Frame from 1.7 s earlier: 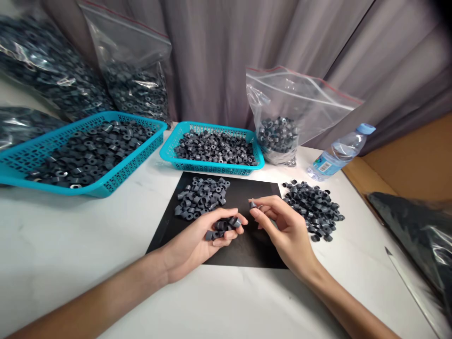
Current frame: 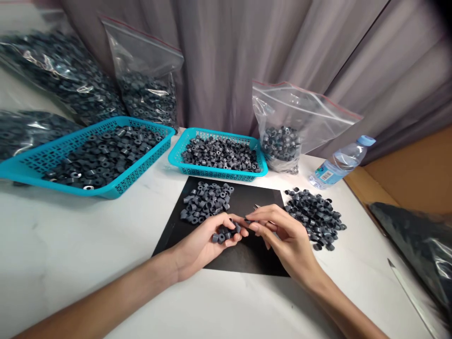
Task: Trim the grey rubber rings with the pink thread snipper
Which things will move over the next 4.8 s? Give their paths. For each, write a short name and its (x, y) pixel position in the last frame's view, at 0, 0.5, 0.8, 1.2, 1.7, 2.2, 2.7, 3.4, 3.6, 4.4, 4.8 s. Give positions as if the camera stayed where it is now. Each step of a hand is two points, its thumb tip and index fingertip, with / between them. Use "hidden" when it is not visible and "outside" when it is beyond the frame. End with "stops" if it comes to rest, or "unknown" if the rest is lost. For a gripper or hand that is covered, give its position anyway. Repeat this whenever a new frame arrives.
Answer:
grey rubber ring: (247, 222) (244, 226) (245, 226) (245, 225) (258, 210) (255, 216) (254, 217) (250, 220) stops
left hand: (236, 225)/(248, 222) (237, 227)/(247, 223) (238, 225)/(249, 223) (245, 221)/(250, 224) stops
right hand: (255, 227)/(247, 222) (253, 228)/(244, 217) (253, 230)/(246, 219) (254, 229)/(247, 213) (263, 215)/(264, 208) (259, 221)/(255, 213) (256, 223)/(254, 215) (254, 225)/(251, 217) stops

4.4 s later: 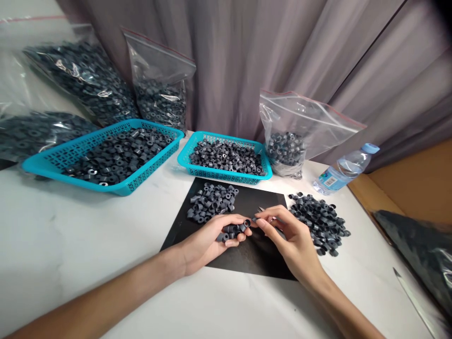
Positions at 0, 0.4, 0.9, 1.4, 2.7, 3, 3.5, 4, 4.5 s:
grey rubber ring: (254, 220) (253, 222) (252, 222) (251, 223) (248, 229) (250, 227) (266, 221) (250, 228) (251, 227)
left hand: (248, 220)/(253, 224) (247, 220)/(255, 223) (248, 221)/(255, 225) (247, 218)/(253, 224) (246, 221)/(253, 222) (247, 224)/(259, 222) (246, 231)/(265, 229) (247, 227)/(257, 226) (250, 221)/(255, 227)
right hand: (262, 222)/(257, 220) (261, 224)/(255, 220) (260, 223)/(255, 220) (259, 226)/(252, 222) (257, 233)/(252, 232) (260, 230)/(254, 228) (272, 224)/(267, 216) (259, 229)/(255, 225) (261, 228)/(256, 227)

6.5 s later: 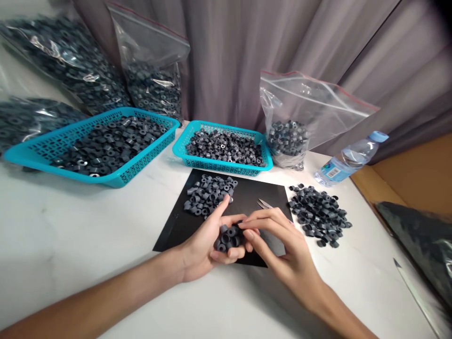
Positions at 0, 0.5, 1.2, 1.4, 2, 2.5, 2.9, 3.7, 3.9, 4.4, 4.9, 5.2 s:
handful of grey rubber rings: (230, 238) (229, 242) (234, 244) (235, 247) (229, 236) (224, 227) (225, 227) (225, 226) (226, 226) (225, 228) (242, 264) (235, 246)
left hand: (234, 197)/(251, 229) (236, 196)/(254, 241) (251, 210)/(257, 242) (252, 212)/(258, 248) (247, 214)/(246, 239) (234, 205)/(242, 221) (233, 205)/(240, 217) (234, 207)/(240, 219) (233, 206)/(240, 218) (236, 206)/(240, 220) (264, 237)/(251, 279) (258, 218)/(248, 254)
right hand: (251, 235)/(242, 232) (249, 242)/(236, 230) (263, 215)/(256, 208) (249, 221)/(237, 209) (232, 221)/(222, 217) (250, 191)/(250, 191) (242, 210)/(236, 206) (235, 218)/(226, 216) (233, 219)/(226, 214) (237, 209)/(233, 198) (224, 227)/(216, 219) (226, 232)/(217, 224)

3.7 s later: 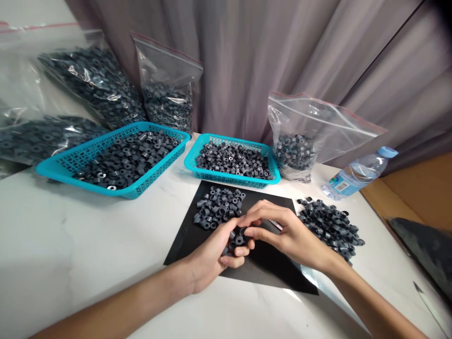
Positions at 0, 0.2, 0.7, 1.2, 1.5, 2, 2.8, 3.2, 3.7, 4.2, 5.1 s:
handful of grey rubber rings: (237, 239) (237, 239) (237, 242) (256, 282) (248, 263) (251, 266) (233, 236) (234, 236) (234, 240) (240, 240) (237, 236)
grey rubber ring: hidden hidden hidden hidden hidden hidden (246, 215) (256, 219) (262, 221) hidden hidden
left hand: (245, 220)/(252, 232) (244, 219)/(251, 231) (246, 219)/(251, 234) (277, 253)/(266, 299) (271, 234)/(262, 271) (270, 235)/(266, 273) (239, 216)/(249, 228) (242, 217)/(249, 227) (247, 226)/(252, 229) (242, 227)/(258, 238) (241, 219)/(252, 228)
right hand: (247, 233)/(239, 230) (245, 234)/(238, 228) (250, 223)/(245, 212) (235, 240)/(227, 232) (236, 246)/(228, 237) (244, 248)/(243, 239) (251, 222)/(247, 213) (260, 222)/(254, 219) (266, 225)/(258, 223) (258, 210)/(253, 208) (259, 221)/(251, 221)

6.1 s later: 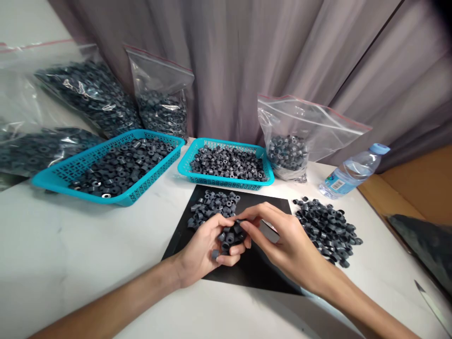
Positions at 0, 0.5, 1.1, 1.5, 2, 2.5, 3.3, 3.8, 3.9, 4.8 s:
handful of grey rubber rings: (230, 238) (229, 239) (226, 245) (227, 242) (228, 244) (232, 244) (232, 249) (233, 251) (231, 249) (229, 242)
left hand: (236, 220)/(248, 229) (233, 220)/(248, 228) (239, 221)/(241, 238) (237, 218)/(233, 235) (236, 216)/(244, 235) (236, 214)/(252, 233) (240, 222)/(254, 229) (239, 228)/(250, 229) (239, 227)/(250, 227) (235, 225)/(241, 236)
right hand: (247, 226)/(238, 223) (254, 226)/(247, 225) (246, 241)/(234, 237) (246, 242)/(233, 241) (250, 230)/(236, 227) (253, 224)/(245, 218) (242, 236)/(238, 236) (238, 237)/(235, 241) (238, 232)/(236, 236) (240, 272)/(233, 275)

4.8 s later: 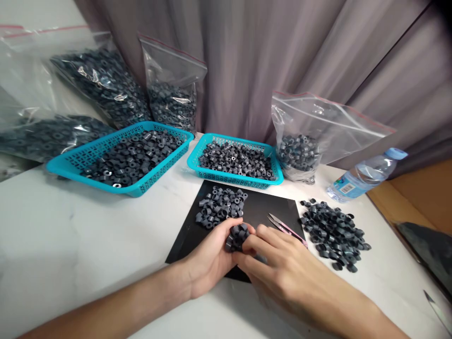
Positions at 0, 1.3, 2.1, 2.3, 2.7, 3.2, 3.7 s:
left hand: (244, 221)/(250, 232) (246, 220)/(247, 232) (254, 218)/(259, 227) (252, 218)/(258, 229) (251, 218)/(255, 225) (251, 213)/(253, 225) (252, 213)/(253, 227)
right hand: (250, 268)/(242, 271) (250, 229)/(250, 239) (262, 210)/(261, 215) (264, 204)/(264, 210) (256, 216)/(254, 221) (259, 215)/(260, 227) (255, 227)/(248, 222)

